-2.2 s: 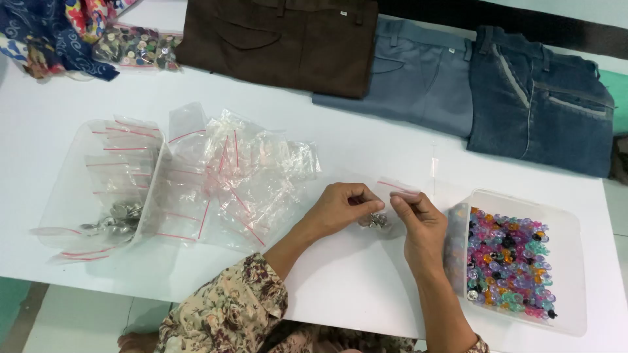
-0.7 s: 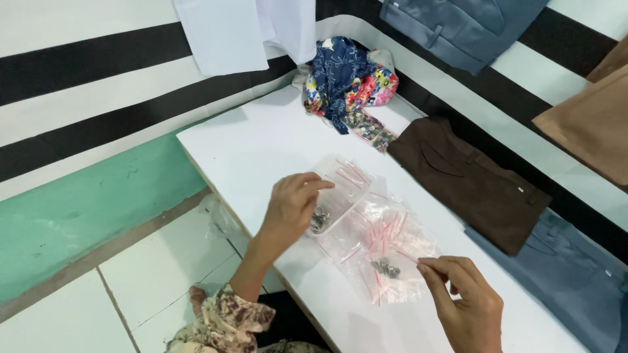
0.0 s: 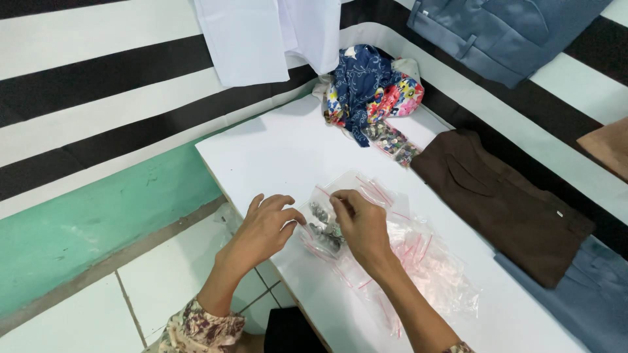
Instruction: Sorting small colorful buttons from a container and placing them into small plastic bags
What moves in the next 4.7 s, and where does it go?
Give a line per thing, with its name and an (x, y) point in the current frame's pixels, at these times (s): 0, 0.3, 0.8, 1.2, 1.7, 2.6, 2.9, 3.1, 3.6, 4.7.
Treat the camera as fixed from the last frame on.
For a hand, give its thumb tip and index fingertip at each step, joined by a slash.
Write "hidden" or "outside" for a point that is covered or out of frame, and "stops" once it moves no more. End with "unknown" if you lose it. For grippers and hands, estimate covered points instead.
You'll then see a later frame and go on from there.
small zip bag of metal buttons: (323, 210) (314, 227) (327, 235) (331, 234) (333, 236) (376, 259) stops
left hand: (294, 224)/(302, 225) (297, 215)/(302, 207) (321, 219)/(320, 219) (316, 218)/(318, 220) (321, 210)/(323, 214) outside outside outside outside outside
right hand: (334, 203)/(334, 199) (317, 224)/(314, 216) (344, 223)/(335, 206) (349, 226)/(340, 213) (367, 222)/(372, 197) outside outside outside outside outside

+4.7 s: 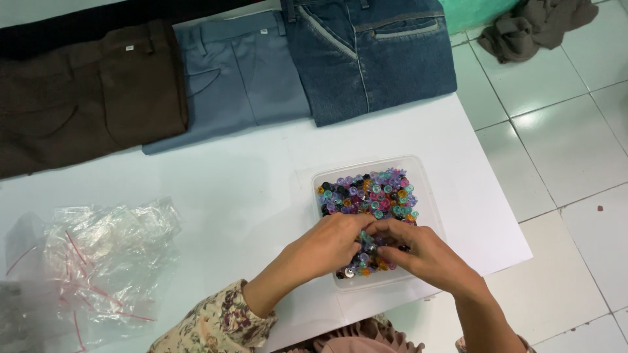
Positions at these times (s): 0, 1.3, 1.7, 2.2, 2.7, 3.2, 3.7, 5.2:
dark oval metal button: hidden hidden (254, 248) (239, 254) stops
left hand: (356, 244)/(371, 235) (334, 253)/(343, 241) (253, 259)/(262, 237) (240, 265)/(245, 236) (316, 287)/(320, 279) (337, 266)/(344, 284) (339, 230)/(348, 220) (319, 215)/(331, 206)
right hand: (381, 250)/(365, 233) (379, 252)/(368, 231) (286, 270)/(277, 255) (259, 256)/(247, 246) (342, 279)/(339, 271) (373, 262)/(368, 262) (365, 210)/(364, 197) (375, 223)/(372, 215)

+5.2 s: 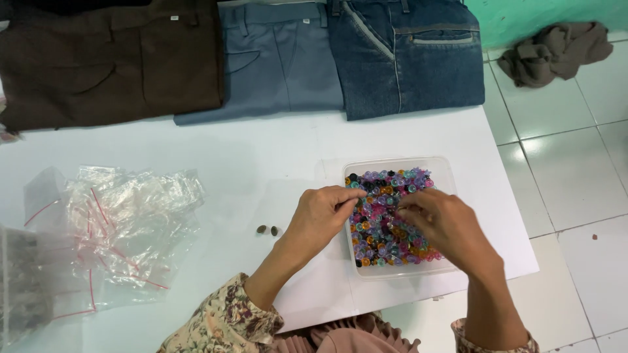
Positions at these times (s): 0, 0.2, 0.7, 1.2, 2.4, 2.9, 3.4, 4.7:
dark oval metal button: hidden (360, 202) (362, 201) (363, 204) (360, 202) (326, 232) (323, 254) (267, 254)
left hand: (352, 199)/(363, 192) (351, 199)/(366, 194) (353, 200)/(366, 192) (354, 203)/(367, 195) (351, 199)/(362, 192) (312, 238)/(324, 227) (308, 264)/(321, 253) (245, 264)/(256, 254)
right hand: (403, 214)/(399, 207) (421, 221)/(415, 223) (414, 224)/(382, 188) (445, 243)/(401, 231) (396, 212)/(395, 206) (409, 225)/(408, 214) (391, 202)/(389, 195) (357, 260)/(347, 248)

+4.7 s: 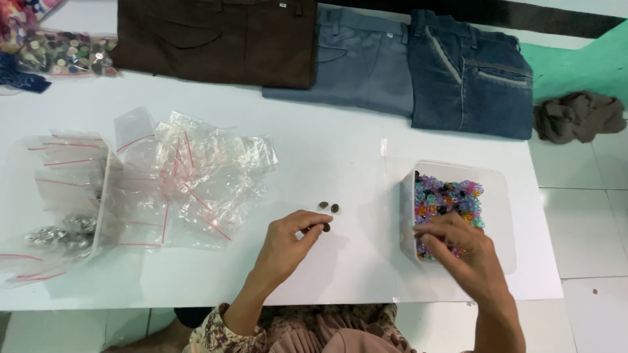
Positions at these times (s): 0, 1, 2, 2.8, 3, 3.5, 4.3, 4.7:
dark oval metal button: (326, 227) (332, 209) (323, 217) stops
dark oval metal button: (419, 234) hidden (332, 215) stops
left hand: (320, 226)/(331, 219) (330, 213)/(338, 205) (422, 201)/(429, 194) (426, 201)/(435, 193) (426, 200)/(436, 189) (427, 200)/(436, 187) (426, 198)/(435, 188) (432, 201)/(432, 195)
right hand: (427, 240)/(416, 230) (350, 239)/(347, 223) (450, 235)/(440, 226) (446, 214)/(430, 208) (447, 194)/(434, 187) (415, 199)/(409, 189) (434, 192)/(425, 200) (444, 188)/(428, 193)

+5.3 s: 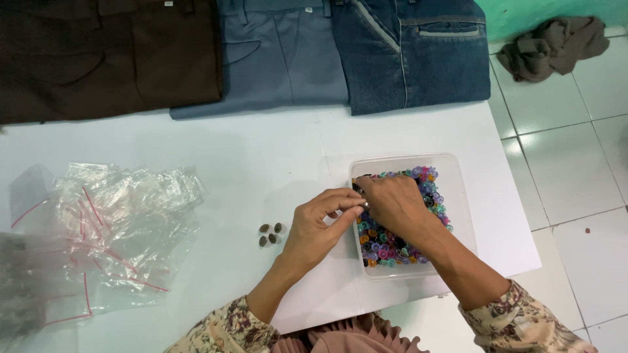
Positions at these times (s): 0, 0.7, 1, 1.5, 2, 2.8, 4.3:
dark oval metal button: (365, 204) (269, 240) (283, 260) (296, 262) (299, 266) (369, 270) (364, 266)
left hand: (360, 209)/(364, 201) (265, 246)/(264, 238) (277, 265)/(277, 260) (289, 266)/(290, 266) (293, 269)/(294, 268) (364, 271)/(363, 266) (357, 266)/(358, 261)
right hand: (370, 199)/(369, 193) (379, 206)/(374, 199) (381, 182)/(380, 179) (369, 184)/(370, 177) (379, 197)/(379, 210) (380, 225)/(377, 209) (391, 231)/(382, 223)

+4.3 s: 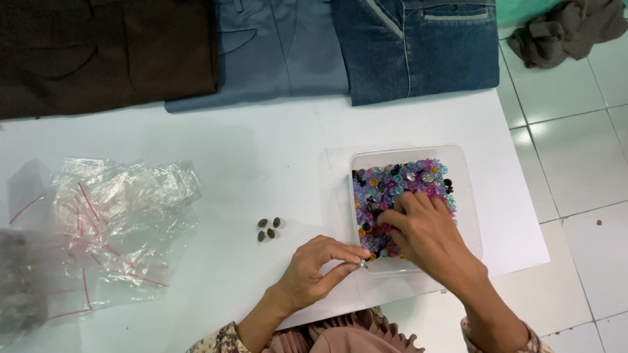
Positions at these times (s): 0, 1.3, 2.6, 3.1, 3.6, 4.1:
right hand: (392, 228)/(383, 220) (407, 234)/(381, 230) (374, 229)/(371, 231) (442, 273)/(395, 259) (416, 217)/(379, 198) (446, 241)/(426, 214)

